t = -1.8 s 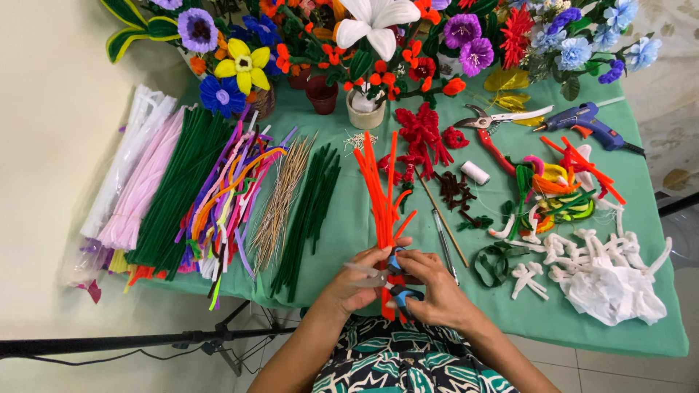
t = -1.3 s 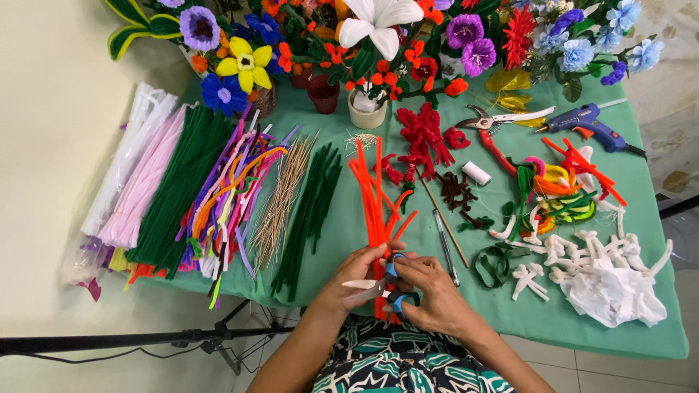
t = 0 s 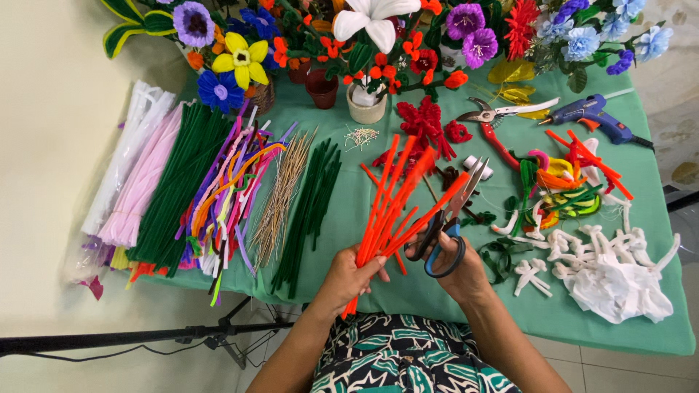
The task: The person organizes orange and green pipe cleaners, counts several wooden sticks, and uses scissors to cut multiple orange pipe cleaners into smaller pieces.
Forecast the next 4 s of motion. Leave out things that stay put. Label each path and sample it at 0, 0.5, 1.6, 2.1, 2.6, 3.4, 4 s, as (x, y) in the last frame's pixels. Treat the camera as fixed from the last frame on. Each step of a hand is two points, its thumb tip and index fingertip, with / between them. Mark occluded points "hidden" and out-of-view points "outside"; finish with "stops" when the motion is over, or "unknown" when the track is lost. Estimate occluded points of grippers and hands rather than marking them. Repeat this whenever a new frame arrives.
bundle of orange pipe cleaners: (380, 229) (367, 226) (360, 225) (369, 230) (366, 231) (347, 226) (355, 232)
blue-handled scissors: (450, 222) (451, 221) (429, 270) (420, 266) (419, 265) (423, 271) (412, 271)
left hand: (386, 258)/(383, 256) (381, 255)/(378, 251) (375, 253)/(382, 253) (382, 264)/(392, 261) (380, 264)/(390, 260) (363, 253)/(369, 253) (374, 264)/(372, 267)
right hand: (440, 233)/(416, 228) (441, 239)/(420, 228) (426, 294)/(436, 280) (419, 293)/(434, 280) (416, 289)/(432, 283) (419, 294)/(433, 291) (407, 290)/(418, 278)

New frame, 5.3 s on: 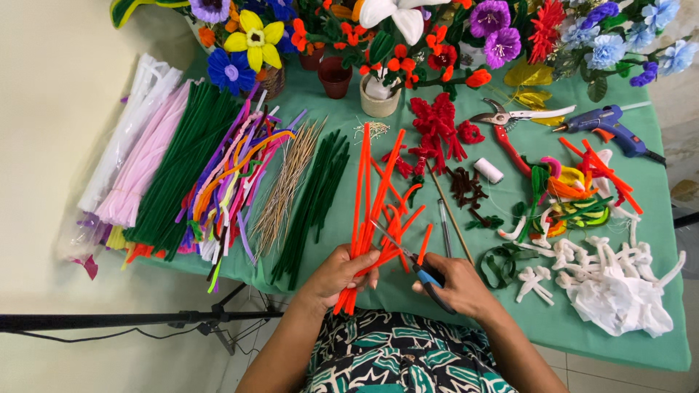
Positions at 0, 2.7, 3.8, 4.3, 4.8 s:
bundle of orange pipe cleaners: (364, 227) (376, 219) (378, 216) (376, 216) (371, 217)
blue-handled scissors: (419, 269) (421, 239) stops
left hand: (381, 250)/(375, 272) (384, 230)/(398, 237) (386, 230)/(397, 238) (385, 231)/(400, 239) (382, 233)/(396, 244)

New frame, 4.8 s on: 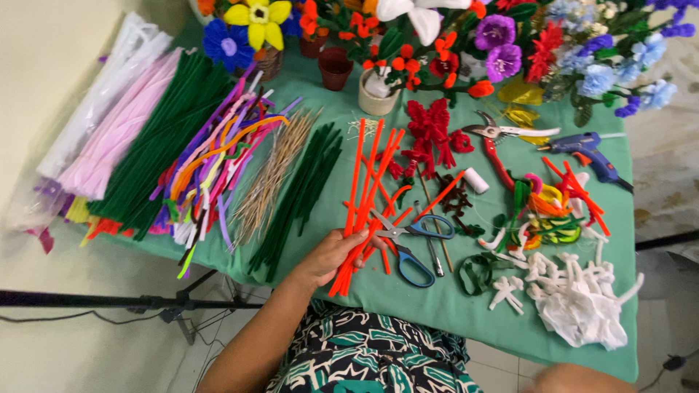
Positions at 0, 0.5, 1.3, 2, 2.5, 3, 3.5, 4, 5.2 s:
bundle of orange pipe cleaners: (359, 213) (362, 212) (351, 212) (379, 226) (382, 229) (375, 228) (375, 227) (381, 232) (382, 230)
blue-handled scissors: (406, 239) (403, 232) (444, 236) (426, 259) (413, 261) (414, 261) (413, 263) (408, 267) (408, 272)
left hand: (369, 230)/(381, 243) (371, 231)/(382, 242) (361, 228)/(375, 236) (380, 244)/(397, 259) (383, 255)/(394, 271) (379, 230)/(383, 274) (380, 238)/(383, 264) (385, 257)/(392, 272) (382, 254)/(392, 272)

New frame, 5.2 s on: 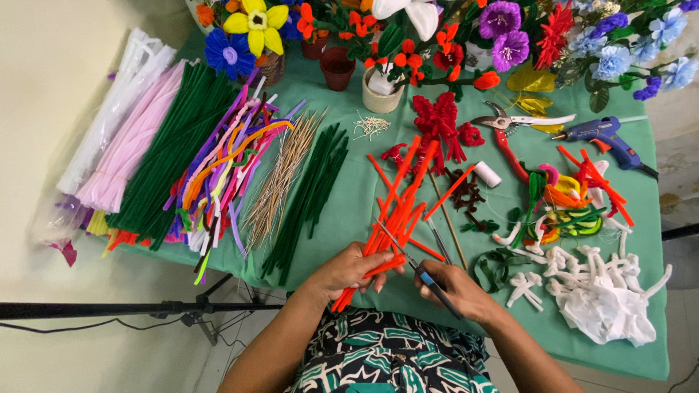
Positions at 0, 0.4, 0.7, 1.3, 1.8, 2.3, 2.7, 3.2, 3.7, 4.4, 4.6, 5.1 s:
bundle of orange pipe cleaners: (391, 229) (391, 232) (391, 235) (392, 235) (387, 237) (382, 245) (380, 258) (377, 268) (376, 270) (325, 267) (318, 237) (401, 223)
blue-handled scissors: (419, 271) (419, 273) (417, 270) (423, 274) (423, 272) (424, 266) (414, 264) (413, 267) (412, 268) (405, 263) (407, 263) (570, 190)
left hand: (392, 253)/(402, 271) (396, 263)/(403, 281) (394, 260)/(407, 275) (397, 257)/(407, 272) (393, 250)/(401, 271) (392, 255)/(398, 272) (398, 277)/(402, 292) (394, 280)/(394, 296) (387, 275)/(387, 294) (339, 237)/(353, 256) (335, 222)/(337, 214) (433, 243)/(405, 180)
right hand: (418, 288)/(420, 290) (416, 292)/(418, 285) (414, 289)/(419, 287) (422, 294)/(419, 287) (418, 290)/(436, 290) (419, 282)/(427, 286) (415, 286)/(419, 273) (415, 295)/(431, 282) (409, 286)/(431, 289) (404, 273)/(406, 291) (420, 276)/(389, 289) (565, 206)/(586, 214)

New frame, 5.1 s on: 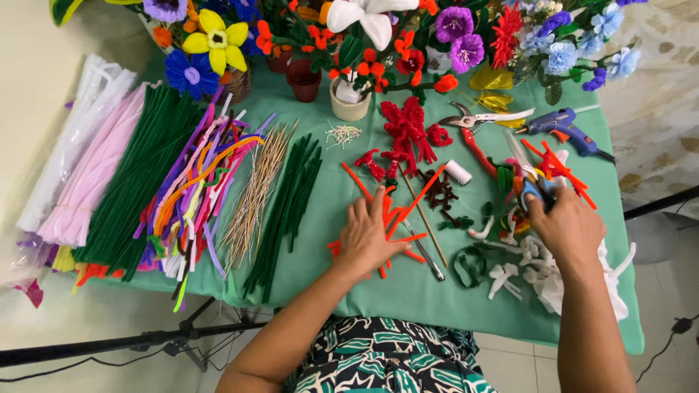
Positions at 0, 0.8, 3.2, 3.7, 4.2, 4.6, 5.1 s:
bundle of orange pipe cleaners: (377, 227) (346, 197) (331, 218) stops
blue-handled scissors: (531, 180) (497, 195) (478, 192) stops
white thread spool: (459, 172) (459, 172) (459, 172) (459, 172) (453, 167) (466, 142) (503, 139)
left hand: (410, 244)/(378, 185) (345, 214)/(340, 182) unknown
right hand: (530, 196)/(550, 201) (500, 208)/(520, 213) (344, 223)/(338, 192) (350, 225)/(346, 202) (453, 172)/(467, 164) (460, 158)/(472, 149) (507, 142)/(495, 138)

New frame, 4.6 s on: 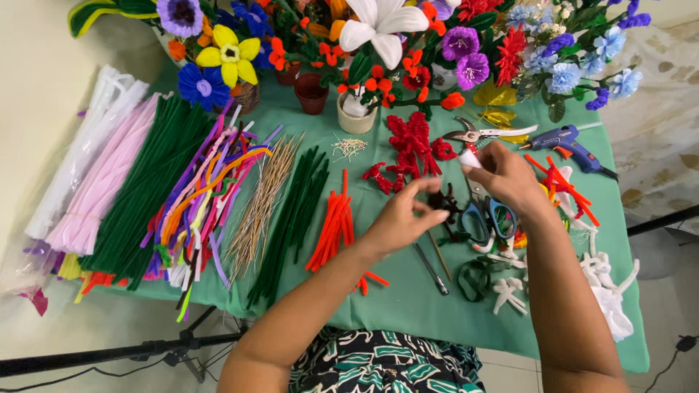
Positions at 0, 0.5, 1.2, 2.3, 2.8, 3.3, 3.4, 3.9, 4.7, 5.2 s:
white thread spool: (471, 160) (508, 160) (540, 169) (502, 178) (494, 172) (462, 175) (475, 165) (415, 204) (413, 230) (413, 230)
left hand: (445, 220)/(437, 182) (471, 171)/(478, 175) (492, 82)/(509, 90) (371, 150)/(381, 157) (387, 266)/(393, 257) (376, 278)/(382, 259) (369, 280)/(375, 259) (336, 240)/(320, 233) (335, 237)/(326, 234) (348, 245)/(338, 246)
right hand: (464, 176)/(476, 168) (512, 163)/(500, 159) (550, 171)/(524, 156) (511, 172)/(490, 174) (500, 165)/(485, 163) (459, 179)/(462, 168) (470, 170)/(475, 159) (415, 215)/(420, 194) (358, 276)/(367, 269) (370, 271)/(377, 272)

